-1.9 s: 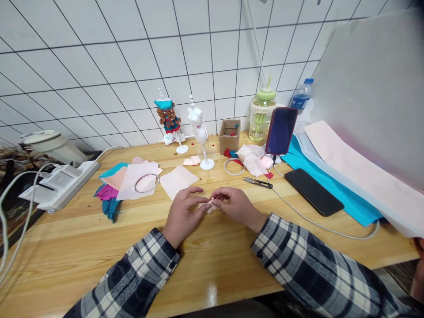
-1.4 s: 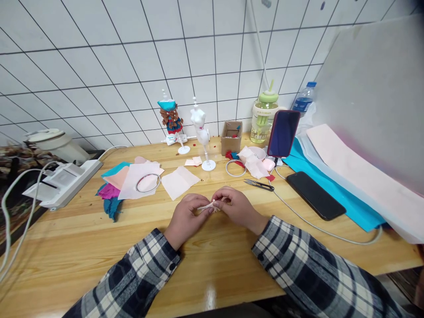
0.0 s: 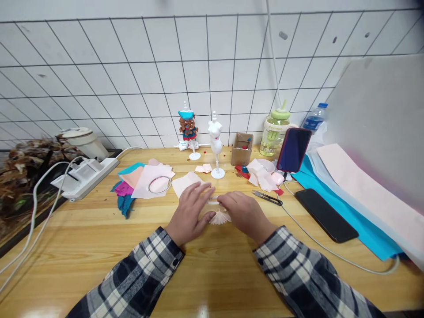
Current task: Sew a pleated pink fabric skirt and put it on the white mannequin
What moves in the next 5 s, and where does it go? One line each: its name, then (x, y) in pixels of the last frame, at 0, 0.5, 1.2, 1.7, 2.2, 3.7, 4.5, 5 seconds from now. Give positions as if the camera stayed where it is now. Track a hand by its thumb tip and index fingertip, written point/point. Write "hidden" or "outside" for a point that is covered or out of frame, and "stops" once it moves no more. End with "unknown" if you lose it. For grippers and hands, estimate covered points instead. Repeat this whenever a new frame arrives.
left hand: (212, 211)/(216, 192) (215, 219)/(224, 211) (213, 217)/(223, 206) (213, 219)/(226, 215) (219, 220)/(221, 218) (200, 217)/(200, 215) (215, 217)/(221, 213) (215, 216)/(218, 213)
right hand: (223, 205)/(218, 203) (219, 211)/(222, 192) (219, 213)/(218, 204) (222, 214)/(220, 198) (222, 213)/(220, 209) (223, 209)/(221, 207) (219, 208)/(224, 201) (220, 207)/(223, 205)

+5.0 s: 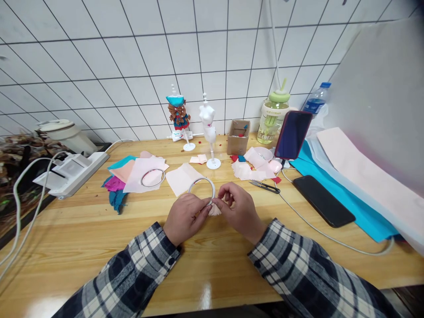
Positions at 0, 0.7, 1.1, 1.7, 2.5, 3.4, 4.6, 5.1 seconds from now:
thin white tape roll: (202, 192) (201, 191) (201, 192) (201, 193) (185, 185) stops
left hand: (210, 208)/(213, 205) (209, 206)/(212, 203) (209, 206)/(210, 204) (206, 202)/(207, 206) (190, 193)/(193, 183) (211, 208)/(218, 199) (205, 202)/(209, 206) (206, 202)/(212, 205)
right hand: (214, 199)/(218, 196) (214, 199)/(215, 188) (216, 199)/(219, 200) (219, 196)/(218, 199) (223, 192)/(223, 196) (218, 198)/(216, 198) (211, 207)/(205, 204) (212, 206)/(207, 203)

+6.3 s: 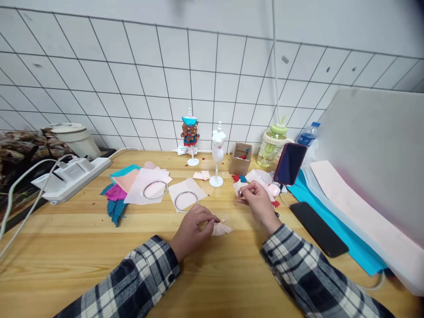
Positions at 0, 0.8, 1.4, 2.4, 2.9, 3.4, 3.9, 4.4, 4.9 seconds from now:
left hand: (214, 220)/(220, 223) (211, 218)/(219, 220) (212, 218)/(218, 219) (217, 225)/(214, 225) (213, 221)/(214, 221) (214, 231)/(218, 235) (215, 232)/(215, 238) (213, 232)/(218, 237) (212, 229)/(216, 233)
right hand: (240, 189)/(246, 191) (253, 159)/(249, 153) (217, 215)/(216, 214) (229, 204)/(224, 201) (232, 206)/(226, 206) (224, 229)/(222, 234) (225, 230)/(222, 235) (222, 232)/(221, 237) (222, 230)/(216, 228)

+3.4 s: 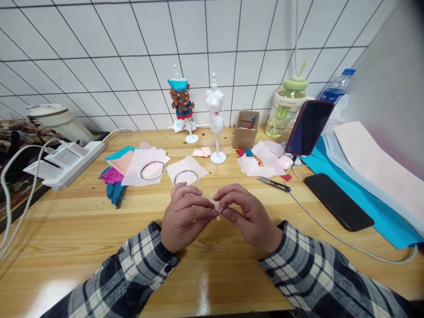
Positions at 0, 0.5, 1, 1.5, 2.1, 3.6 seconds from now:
pleated pink fabric skirt: (217, 209) (217, 210) (216, 211) (216, 211) (216, 211) (212, 200)
left hand: (211, 211)/(216, 215) (213, 213)/(214, 218) (210, 212)/(216, 218) (210, 209)/(213, 213) (212, 207)/(214, 211) (213, 199)/(210, 196)
right hand: (222, 210)/(220, 215) (223, 210)/(220, 216) (219, 213)/(219, 218) (220, 210)/(213, 209) (217, 212)/(219, 212) (220, 197)/(220, 198)

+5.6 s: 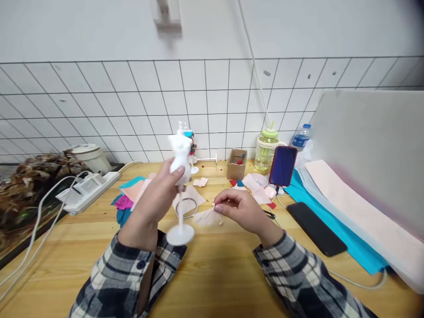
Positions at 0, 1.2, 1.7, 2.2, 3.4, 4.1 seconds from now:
pleated pink fabric skirt: (208, 216) (202, 202) (204, 207) (205, 201) (202, 178) (203, 175)
white mannequin on stand: hidden hidden (208, 190) (205, 184) (187, 169) (187, 168)
right hand: (213, 207)/(213, 207) (205, 192)/(218, 189) (206, 197)/(209, 188) (207, 191)/(208, 177) (203, 181)/(206, 184) (200, 183)/(204, 176)

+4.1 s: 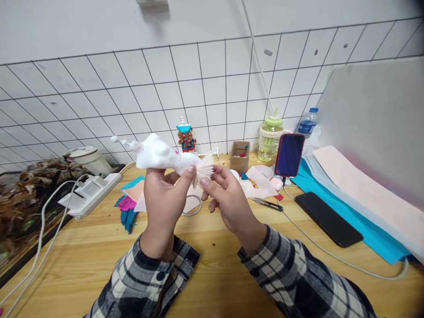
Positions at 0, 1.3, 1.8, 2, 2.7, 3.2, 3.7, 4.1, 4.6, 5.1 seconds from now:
pleated pink fabric skirt: (203, 170) (206, 171) (199, 177) (204, 183) (194, 183) (198, 179) (211, 173) (218, 177) (210, 180) (201, 185)
white mannequin on stand: (185, 164) (189, 164) (185, 167) (191, 169) (182, 168) (188, 167) (210, 161) (218, 166) (202, 170) (193, 172)
left hand: (195, 166)/(181, 154) (195, 167)/(185, 158) (192, 169)/(181, 156) (199, 173)/(187, 157) (188, 170)/(179, 154) (197, 174)/(189, 157) (190, 196)/(187, 189) (202, 198)/(202, 200) (206, 177)/(203, 166) (196, 179)/(195, 169)
right hand: (200, 180)/(205, 171) (199, 184)/(206, 180) (214, 183)/(220, 181) (217, 171)/(219, 166) (204, 189)/(201, 177) (200, 197)/(196, 206) (210, 186)/(206, 188) (213, 186)/(211, 187) (213, 186)/(209, 190) (213, 182)/(210, 175)

